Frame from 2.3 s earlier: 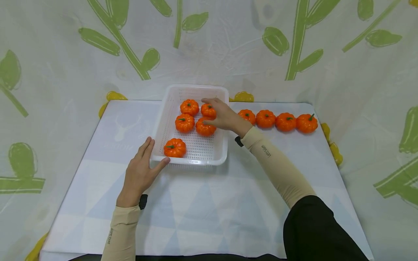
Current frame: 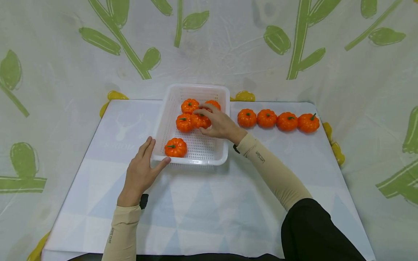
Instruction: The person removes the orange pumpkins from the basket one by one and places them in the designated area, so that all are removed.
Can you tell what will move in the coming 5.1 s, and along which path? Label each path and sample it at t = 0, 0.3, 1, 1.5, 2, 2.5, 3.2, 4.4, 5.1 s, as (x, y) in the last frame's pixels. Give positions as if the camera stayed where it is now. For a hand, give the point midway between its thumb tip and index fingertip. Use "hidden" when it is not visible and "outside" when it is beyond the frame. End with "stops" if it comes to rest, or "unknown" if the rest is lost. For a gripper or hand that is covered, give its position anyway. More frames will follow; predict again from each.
orange toy pumpkin: (201, 120) (202, 118) (226, 114) (242, 117) (255, 120) (250, 129) (247, 135) (246, 136) (243, 138)
right hand: (195, 121) (196, 119) (220, 115) (238, 117) (250, 121) (246, 130) (243, 136) (242, 136) (244, 131)

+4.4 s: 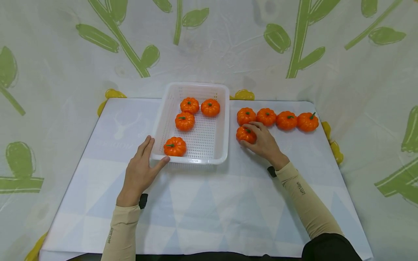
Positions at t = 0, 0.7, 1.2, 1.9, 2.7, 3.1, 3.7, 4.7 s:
right hand: (242, 135) (243, 130) (237, 120) (218, 111) (206, 102) (202, 101) (202, 107) (199, 112)

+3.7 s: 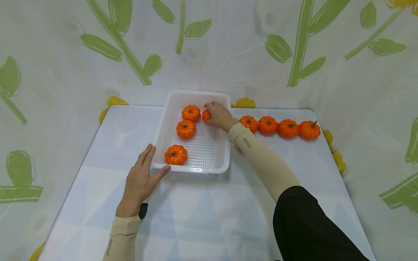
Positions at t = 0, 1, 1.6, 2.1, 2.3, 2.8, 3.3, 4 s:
orange toy pumpkin: (210, 116) (206, 117) (204, 114) (202, 110) (202, 110) (208, 113) (215, 117) (231, 113)
right hand: (204, 114) (200, 119) (197, 115) (195, 112) (195, 112) (202, 116) (210, 120) (227, 116)

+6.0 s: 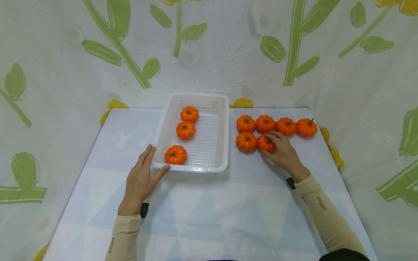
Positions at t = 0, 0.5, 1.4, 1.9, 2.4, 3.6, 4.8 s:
right hand: (263, 144) (262, 145) (253, 134) (230, 126) (204, 121) (171, 150) (170, 158)

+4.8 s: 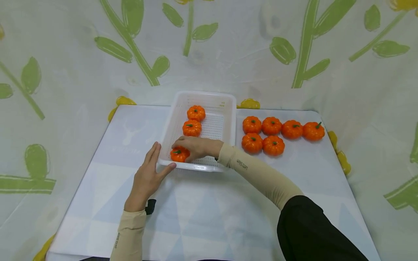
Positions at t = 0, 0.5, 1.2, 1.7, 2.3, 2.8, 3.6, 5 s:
orange toy pumpkin: (180, 154) (184, 146) (206, 139) (228, 141) (253, 146) (256, 155) (254, 162) (254, 161)
right hand: (177, 156) (180, 148) (202, 140) (226, 142) (250, 146) (253, 156) (251, 163) (248, 148)

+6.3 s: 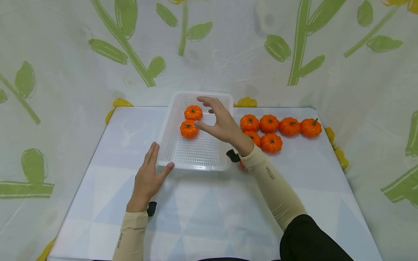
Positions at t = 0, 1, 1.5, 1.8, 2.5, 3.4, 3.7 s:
right hand: (194, 111) (184, 115) (185, 124) (184, 126) (184, 131) (184, 130) (183, 126)

